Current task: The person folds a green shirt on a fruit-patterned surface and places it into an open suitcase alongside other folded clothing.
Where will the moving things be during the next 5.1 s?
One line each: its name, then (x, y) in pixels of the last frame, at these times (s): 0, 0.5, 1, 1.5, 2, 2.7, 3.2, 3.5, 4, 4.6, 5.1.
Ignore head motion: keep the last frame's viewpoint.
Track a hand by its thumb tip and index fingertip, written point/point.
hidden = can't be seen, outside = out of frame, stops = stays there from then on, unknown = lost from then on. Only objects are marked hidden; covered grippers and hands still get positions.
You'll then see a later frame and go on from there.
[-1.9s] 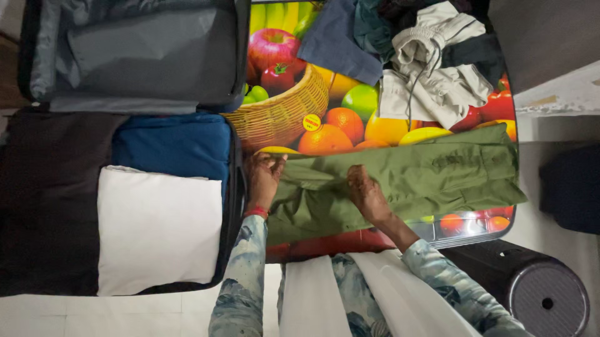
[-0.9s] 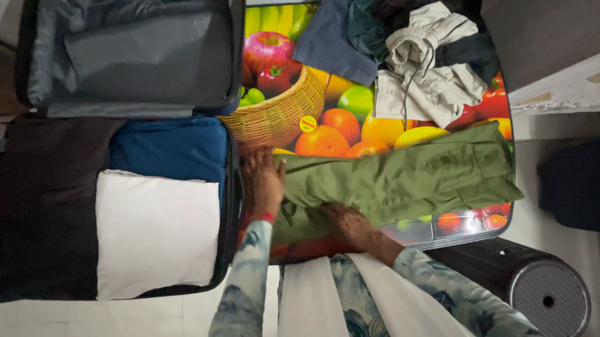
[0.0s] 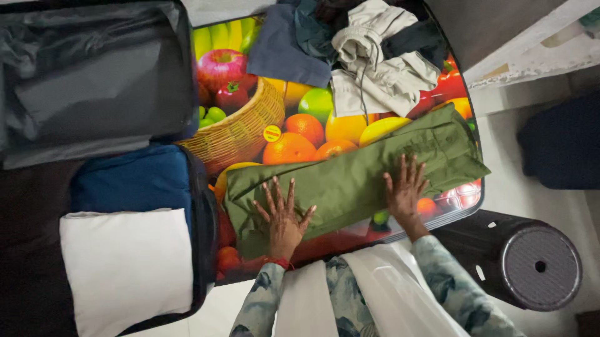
olive green collared shirt: (352, 183) (353, 176) (356, 178) (371, 178) (370, 172) (359, 174) (358, 173) (359, 174) (360, 176) (359, 178) (373, 172)
left hand: (315, 209)/(291, 181) (330, 207)/(304, 184) (342, 203)/(317, 185) (424, 181)/(419, 152) (417, 177)/(413, 147) (422, 183)/(415, 153) (423, 188)/(416, 158) (421, 189)/(415, 160) (420, 191)/(415, 162) (418, 195)/(412, 165) (405, 189)/(394, 169)
right hand: (384, 175)/(401, 154) (454, 130)/(462, 122) (449, 112)/(457, 112) (421, 167)/(432, 138) (439, 158)/(453, 132) (461, 140)/(477, 134) (457, 138)/(471, 137) (457, 139)/(475, 133) (457, 138)/(470, 130) (453, 140)/(462, 129) (471, 133)/(474, 123)

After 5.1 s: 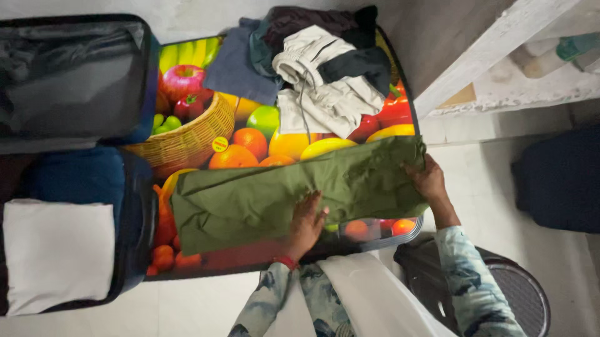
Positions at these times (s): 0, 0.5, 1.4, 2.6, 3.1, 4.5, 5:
olive green collared shirt: (298, 196) (262, 201) (266, 199) (276, 201) (268, 199) (253, 192) (263, 192)
left hand: (326, 216)/(319, 195) (274, 201)/(285, 190) (284, 207)/(273, 187) (300, 229)/(300, 223) (285, 223)/(281, 220) (178, 208)/(170, 199) (194, 193)/(187, 189)
right hand: (401, 165)/(410, 154) (289, 201)/(302, 178) (340, 194)/(353, 187) (292, 194)/(293, 189) (293, 193)/(295, 181) (220, 207)/(218, 187) (223, 217)/(220, 198)

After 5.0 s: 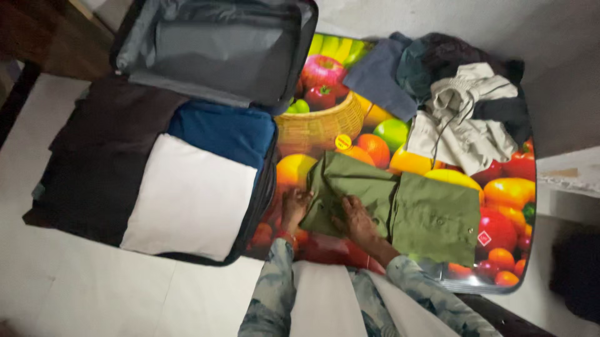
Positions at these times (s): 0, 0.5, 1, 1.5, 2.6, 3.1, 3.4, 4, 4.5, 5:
olive green collared shirt: (390, 208) (391, 205) (392, 208) (390, 209) (408, 212) (439, 222) (439, 223) (441, 222) (445, 230) (455, 226)
left hand: (310, 184)/(302, 178) (313, 198)/(299, 185) (315, 212)/(316, 191) (315, 206)/(315, 196) (352, 214)/(346, 197) (473, 277)/(474, 227) (414, 254)/(402, 229) (429, 253)/(407, 231) (478, 256)/(481, 243) (491, 259)/(490, 248)
right hand: (338, 219)/(343, 199) (340, 202)/(349, 174) (337, 198)/(336, 181) (330, 204)/(329, 188) (359, 212)/(363, 198) (463, 239)/(461, 226) (477, 233)/(484, 228) (476, 243)/(477, 238) (471, 256)/(474, 247) (487, 247)/(481, 236)

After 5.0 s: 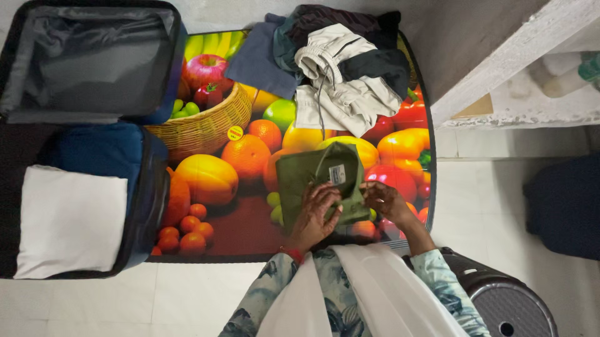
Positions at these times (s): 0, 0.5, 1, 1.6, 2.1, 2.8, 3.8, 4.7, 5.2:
left hand: (338, 209)/(337, 199) (345, 228)/(341, 216) (338, 228)/(338, 218) (336, 218)/(339, 209) (338, 202)/(340, 186) (294, 158)/(291, 148) (324, 178)/(319, 162) (341, 208)/(343, 182) (344, 201)/(342, 192)
right hand: (371, 200)/(366, 190) (362, 175)/(357, 174) (349, 163)/(341, 154) (340, 147)/(338, 139) (353, 145)/(347, 132) (357, 138)/(350, 138) (369, 160)/(364, 163) (367, 192)/(381, 176) (378, 201)/(368, 205)

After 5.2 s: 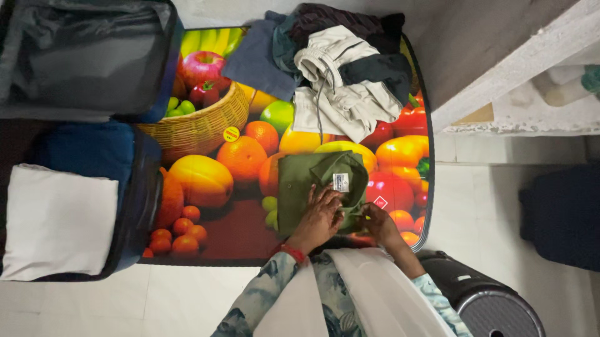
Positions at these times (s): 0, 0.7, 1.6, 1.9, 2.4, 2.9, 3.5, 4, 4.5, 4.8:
left hand: (341, 212)/(339, 203) (318, 223)/(319, 198) (287, 239)/(292, 222) (294, 239)/(288, 219) (279, 224)/(277, 221) (281, 222)/(285, 218) (270, 166)/(265, 148) (290, 147)/(289, 143) (297, 147)/(294, 142) (295, 150)/(291, 144)
right hand: (375, 211)/(364, 213) (351, 208)/(360, 199) (330, 213)/(336, 202) (332, 219)/(336, 205) (309, 159)/(308, 154) (287, 161)/(284, 159) (290, 133)/(285, 143) (307, 146)/(306, 135) (277, 215)/(283, 197) (299, 218)/(296, 198)

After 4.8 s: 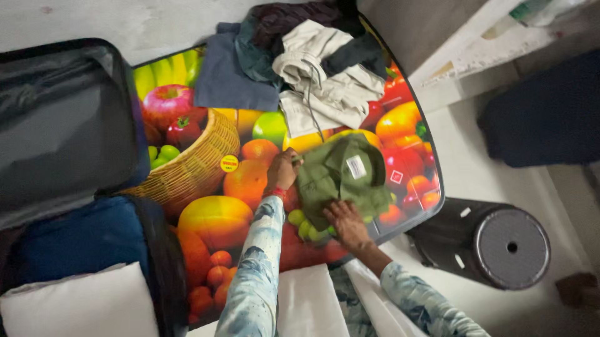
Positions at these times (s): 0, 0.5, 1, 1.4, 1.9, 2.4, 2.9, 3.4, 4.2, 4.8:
olive green collared shirt: (341, 182) (345, 182) (341, 181) (341, 183) (346, 183) (345, 185) (347, 184) (346, 186) (350, 194) (341, 189)
left hand: (303, 161)/(296, 156) (299, 163)/(298, 154) (292, 167)/(289, 151) (290, 167)/(288, 158) (314, 151)/(312, 143) (346, 146)/(344, 135) (347, 138)/(349, 133) (346, 146)/(345, 130) (350, 169)/(351, 161) (310, 179)/(318, 165)
right hand: (334, 225)/(324, 207) (336, 226)/(336, 224) (331, 232)/(337, 231) (343, 223)/(344, 229) (384, 206)/(386, 206) (389, 201)/(398, 195) (394, 194)/(392, 189) (384, 181)/(394, 177) (384, 191)/(380, 187) (373, 190)/(366, 181)

